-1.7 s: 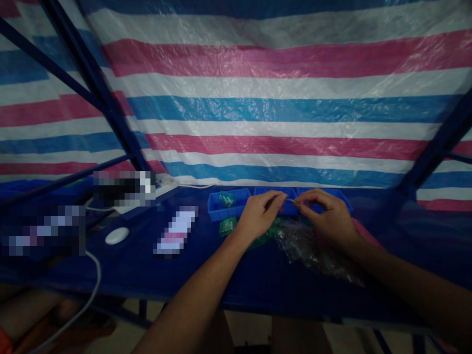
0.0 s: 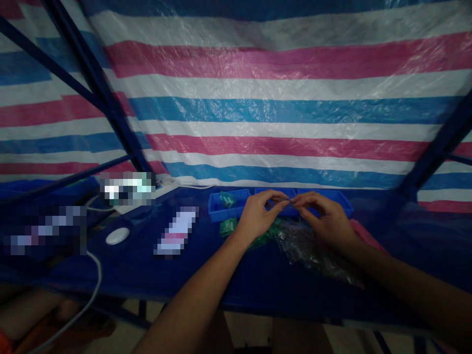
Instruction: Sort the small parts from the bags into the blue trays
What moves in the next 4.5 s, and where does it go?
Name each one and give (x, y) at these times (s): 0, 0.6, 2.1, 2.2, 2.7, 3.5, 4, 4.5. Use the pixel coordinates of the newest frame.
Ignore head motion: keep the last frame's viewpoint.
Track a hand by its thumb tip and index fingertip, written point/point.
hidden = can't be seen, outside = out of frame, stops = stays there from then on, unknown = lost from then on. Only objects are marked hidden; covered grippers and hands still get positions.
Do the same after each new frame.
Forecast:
small clear bag of parts: (291, 201) (278, 202) stops
small bag of green parts: hidden hidden (274, 221) (279, 212) (286, 203) (291, 204) (294, 204) (291, 202)
left hand: (288, 202)/(289, 197) (268, 185)/(269, 177) (276, 191)/(278, 185) (281, 195)/(281, 187) (290, 208)/(289, 194) (290, 209)/(294, 202) (295, 221)/(301, 198) (291, 208)/(291, 189)
right hand: (298, 208)/(294, 206) (289, 217)/(283, 209) (285, 227)/(273, 218) (289, 217)/(281, 208) (293, 209)/(295, 195) (302, 197)/(294, 201) (300, 199)/(299, 191) (296, 204)/(293, 199)

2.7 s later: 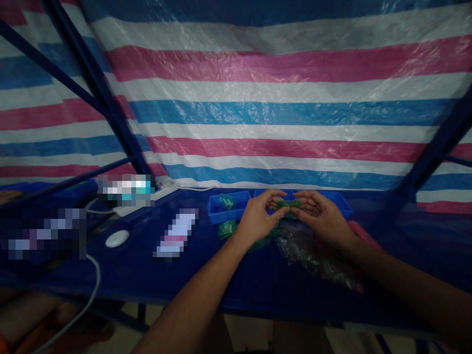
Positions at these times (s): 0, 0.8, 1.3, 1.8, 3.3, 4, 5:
small bag of green parts: (286, 205) (290, 206) (294, 207) (290, 204) (247, 190) (235, 203) hidden
left hand: (290, 210)/(288, 196) (289, 212)/(294, 204) (295, 223)/(301, 201) (290, 210)/(290, 191) (247, 190)/(246, 177) (231, 197)/(236, 192) (239, 192)/(234, 196)
right hand: (292, 211)/(295, 197) (301, 199)/(294, 203) (300, 201)/(299, 193) (296, 206)/(293, 201) (298, 201)/(293, 212) (296, 204)/(291, 214) (281, 255)/(276, 247)

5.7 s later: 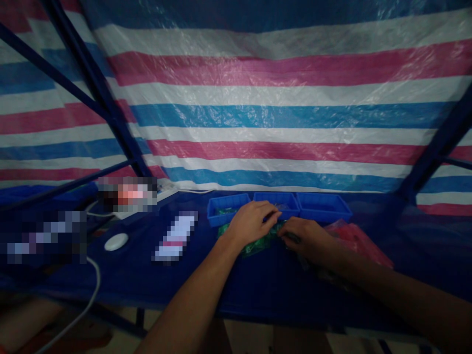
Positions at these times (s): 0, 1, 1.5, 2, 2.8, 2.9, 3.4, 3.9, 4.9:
small clear bag of parts: hidden (287, 215) (286, 212) (286, 211) (287, 211) (287, 211) (288, 211) (288, 209) (288, 204)
left hand: (280, 216)/(278, 217) (286, 217)/(288, 207) (285, 212)/(285, 204) (284, 214)/(287, 213) (285, 217)/(287, 215) (286, 219)/(287, 216) (288, 218)/(293, 211) (287, 214)/(292, 210) (288, 211)/(293, 199)
right hand: (286, 237)/(279, 239) (288, 218)/(289, 205) (291, 212)/(292, 207) (290, 215)/(293, 208) (290, 215)/(293, 204) (290, 216)/(292, 204) (289, 219)/(290, 208) (290, 215)/(292, 207) (296, 210)/(296, 208)

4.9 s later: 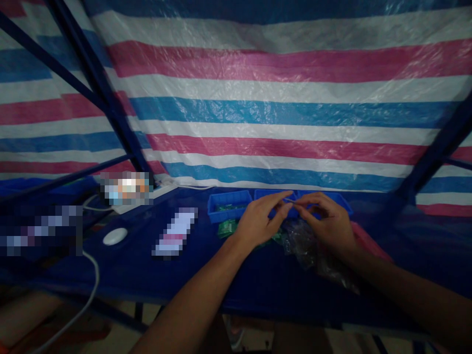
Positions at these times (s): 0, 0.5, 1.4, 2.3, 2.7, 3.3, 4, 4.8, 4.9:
left hand: (290, 208)/(295, 196) (283, 206)/(286, 201) (273, 199)/(280, 195) (286, 210)/(290, 200) (293, 220)/(303, 208) (290, 210)/(293, 196) (288, 209)/(293, 200) (288, 206)/(287, 191) (290, 208)/(289, 191)
right hand: (298, 208)/(298, 205) (296, 212)/(288, 206) (277, 256)/(261, 243) (293, 208)/(297, 195) (297, 207)/(294, 200) (293, 209)/(292, 205) (301, 200)/(298, 207) (301, 203)/(300, 196) (297, 207)/(298, 196)

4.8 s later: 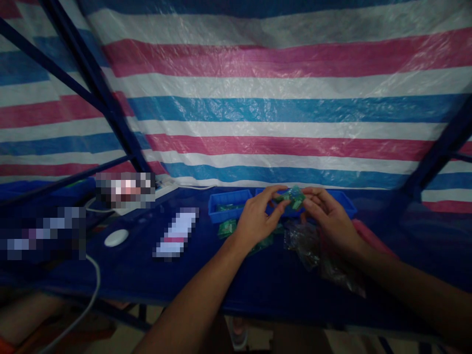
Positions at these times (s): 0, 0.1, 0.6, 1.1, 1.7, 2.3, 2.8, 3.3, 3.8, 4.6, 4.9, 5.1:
small bag of green parts: (292, 198) (292, 204) (298, 201) (297, 206) (245, 187) hidden hidden hidden hidden hidden hidden hidden
small bag of green parts: hidden hidden hidden hidden (274, 227) (274, 227) (286, 205) (287, 208) (289, 210) (291, 203) (291, 205) (286, 202)
left hand: (289, 205)/(288, 190) (292, 208)/(291, 190) (289, 207)/(292, 200) (298, 222)/(300, 204) (246, 191)/(246, 183) (254, 191)/(248, 200) (285, 214)/(289, 195) (288, 218)/(294, 202) (288, 209)/(289, 189) (293, 217)/(293, 197) (287, 212)/(292, 205) (286, 207)/(285, 197)
right hand: (303, 202)/(302, 195) (298, 206)/(300, 195) (304, 198)/(298, 207) (305, 196)/(308, 219) (296, 206)/(290, 215) (284, 236)/(271, 231) (294, 213)/(295, 203) (302, 200)/(295, 203) (294, 210)/(292, 211) (298, 204)/(310, 224) (307, 194)/(309, 215) (307, 196)/(304, 200)

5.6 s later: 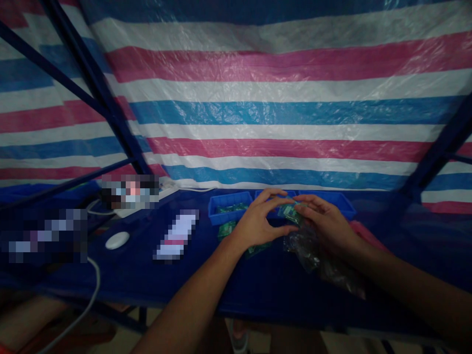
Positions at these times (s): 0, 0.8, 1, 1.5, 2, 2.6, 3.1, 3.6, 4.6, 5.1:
small bag of green parts: (290, 211) (291, 208) (291, 210) (291, 206) (288, 207) (293, 214) (292, 207) (289, 207) (229, 192) hidden
left hand: (295, 227)/(295, 203) (291, 215)/(289, 197) (289, 218)/(292, 205) (293, 221)/(292, 195) (288, 213)/(285, 207) (285, 217)/(291, 210) (296, 225)/(292, 196) (290, 213)/(288, 197) (233, 193)/(229, 184) (243, 194)/(239, 196)
right hand: (297, 207)/(295, 200) (294, 210)/(294, 191) (298, 206)/(293, 201) (296, 205)/(309, 223) (297, 206)/(297, 198) (301, 201)/(293, 206) (298, 207)/(296, 193) (297, 206)/(303, 222) (293, 210)/(291, 223) (282, 257)/(273, 250)

